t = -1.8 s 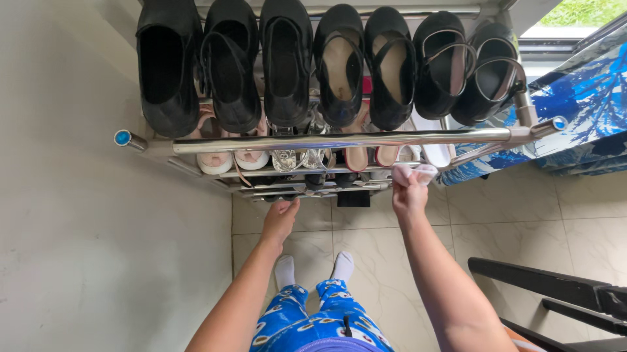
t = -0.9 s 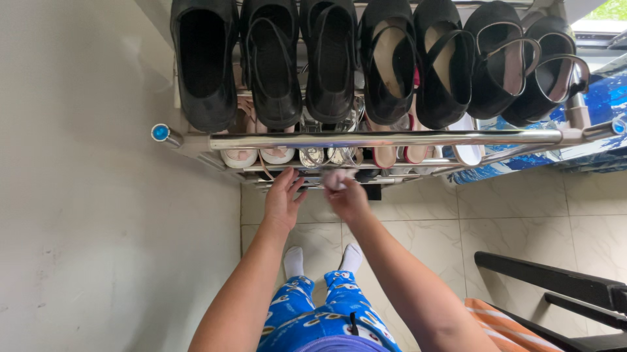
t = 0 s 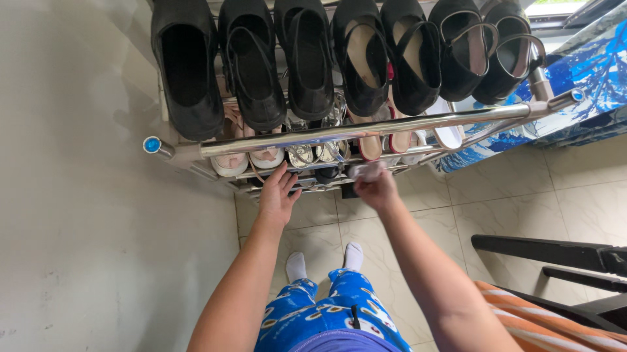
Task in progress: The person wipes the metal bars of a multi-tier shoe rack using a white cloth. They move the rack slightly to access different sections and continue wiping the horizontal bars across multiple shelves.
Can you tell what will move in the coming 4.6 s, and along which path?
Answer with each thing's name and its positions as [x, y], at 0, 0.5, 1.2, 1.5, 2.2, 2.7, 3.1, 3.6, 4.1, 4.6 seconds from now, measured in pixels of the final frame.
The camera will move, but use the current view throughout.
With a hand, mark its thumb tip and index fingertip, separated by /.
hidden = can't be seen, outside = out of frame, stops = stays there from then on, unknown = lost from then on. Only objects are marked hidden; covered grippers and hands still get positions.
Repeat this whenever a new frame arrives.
white cloth: [366, 171] [365, 177] [446, 178] [491, 146] [498, 141] [468, 112] hidden hidden hidden hidden
left hand: [283, 165]/[288, 164] [302, 171]/[301, 175] [378, 178]/[377, 181] [420, 166]/[416, 165] [428, 156]/[427, 154] [428, 134]/[429, 135] [420, 141]/[417, 145] stops
right hand: [380, 163]/[368, 164] [377, 169]/[366, 171] [454, 167]/[443, 167] [509, 128]/[498, 126] [500, 124]/[498, 119] [471, 111]/[462, 109] [450, 116]/[439, 111] [443, 126]/[434, 124] [451, 130]/[442, 126] [452, 128]/[442, 126]

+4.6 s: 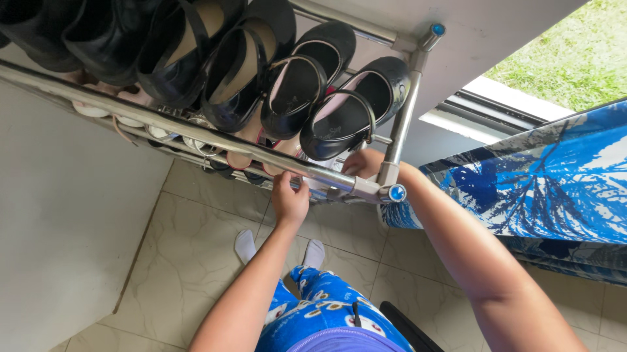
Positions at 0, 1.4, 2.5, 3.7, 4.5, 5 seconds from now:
white cloth: hidden [370, 166] [437, 79] [350, 217] outside outside
black strap shoe with pink lining: [355, 108] [355, 108] [369, 85] [379, 87] [394, 113] [394, 113]
black strap shoe with pink lining: [307, 80] [307, 80] [310, 50] [319, 57] [331, 88] [331, 88]
left hand: [305, 180]/[300, 175] [328, 187]/[316, 169] [354, 160]/[328, 108] [322, 140]/[301, 97] outside outside
right hand: [349, 181]/[345, 175] [381, 168]/[378, 158] [402, 100]/[408, 42] [360, 170]/[382, 109] outside outside

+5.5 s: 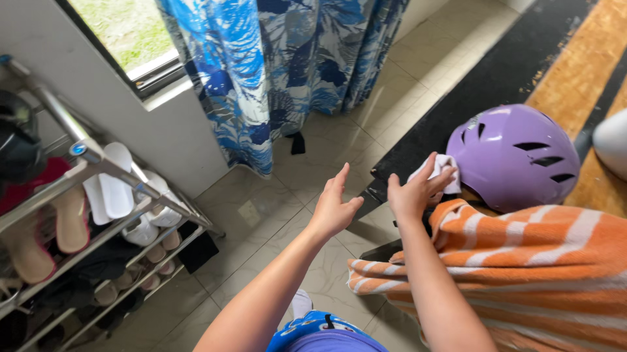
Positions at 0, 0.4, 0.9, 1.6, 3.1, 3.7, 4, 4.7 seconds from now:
black strap shoe with pink lining: [15, 132] [15, 132] [15, 132] [38, 109] outside stops
left hand: [359, 199]/[346, 163] [259, 177]/[278, 165] [34, 290]/[0, 214] [53, 159]/[22, 151] outside outside outside outside
right hand: [395, 177]/[435, 155] [252, 213]/[245, 178] [65, 231]/[45, 231] [78, 145]/[55, 124] outside outside outside [52, 265]/[39, 252]

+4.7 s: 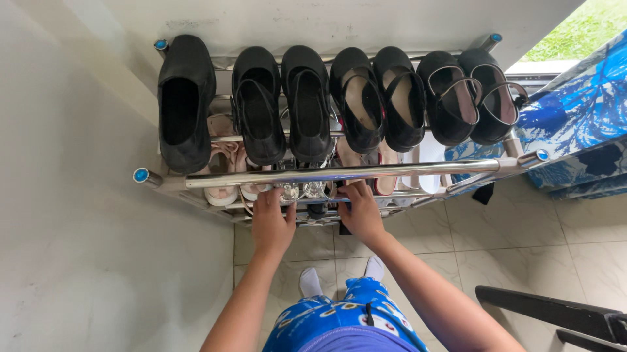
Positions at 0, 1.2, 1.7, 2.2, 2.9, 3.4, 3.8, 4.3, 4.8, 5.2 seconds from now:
silver strappy sandal: [287, 190] [297, 197] [297, 197] [301, 193] [302, 174] [303, 189] [300, 187] [298, 194] [307, 189] [311, 188]
silver strappy sandal: [315, 190] [315, 190] [315, 190] [325, 192] [325, 175] [322, 172] [323, 192] [328, 193] [341, 168] [342, 168]
red sandal with tan insole: [350, 159] [368, 180] [374, 178] [366, 168] stops
red sandal with tan insole: [388, 171] [400, 175] stops
left hand: [294, 203]/[282, 190] [376, 197]/[357, 178] [376, 197]/[354, 179] [293, 201]/[276, 199] [298, 187]/[297, 188] [293, 183]/[291, 183] [278, 176]/[272, 175] [294, 200]/[289, 195] [300, 192]/[300, 191] [294, 194]/[294, 193]
right hand: [340, 203]/[341, 188] [384, 192]/[390, 183] [382, 195]/[397, 171] [328, 193]/[331, 194] [330, 188]/[332, 189] [323, 185]/[323, 183] [326, 184]/[326, 175] [342, 173]/[337, 174] [353, 158]/[344, 152] [357, 171]/[353, 173]

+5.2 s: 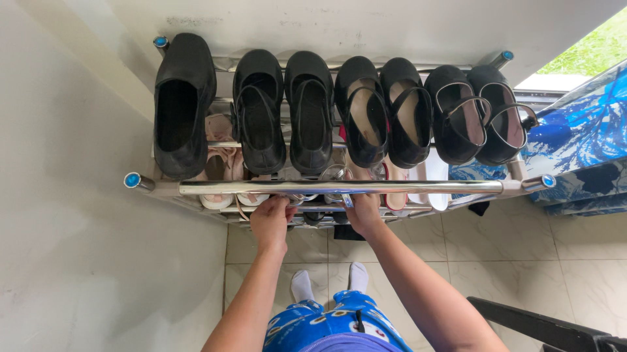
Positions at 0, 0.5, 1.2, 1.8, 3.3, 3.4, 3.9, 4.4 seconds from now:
silver strappy sandal: [336, 176] [333, 196] [332, 196] [331, 199] [323, 194] stops
left hand: [285, 200]/[286, 198] [302, 204]/[289, 197] [297, 200]/[285, 191] [293, 202]/[282, 196] [234, 195]/[221, 186] [235, 194]/[226, 186] [248, 230]/[224, 236] [308, 231]/[299, 221]
right hand: [351, 179]/[347, 181] [341, 181]/[341, 179] [335, 187]/[338, 196] [335, 190]/[337, 196] [269, 194]/[264, 182] [267, 191]/[262, 178] [304, 246]/[298, 240] [343, 241]/[348, 220]

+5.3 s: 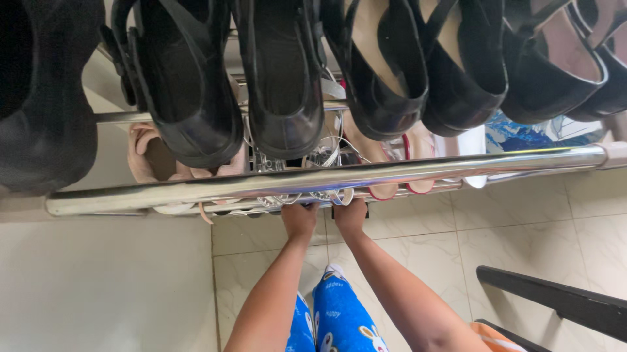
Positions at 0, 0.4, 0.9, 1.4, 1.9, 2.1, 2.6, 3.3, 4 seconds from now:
left hand: [320, 200]/[306, 194] [314, 208]/[301, 198] [233, 214]/[228, 208] [238, 208]/[235, 205] [238, 206]/[236, 207] [236, 209]/[234, 210] [232, 210]/[234, 213] [248, 233]/[254, 244] [381, 221]/[372, 203]
right hand: [331, 194]/[341, 189] [334, 201]/[338, 192] [276, 216]/[279, 205] [269, 198]/[268, 198] [284, 197]/[280, 200] [281, 202]/[277, 206] [279, 209]/[280, 206] [327, 226]/[333, 220] [409, 217]/[428, 195]

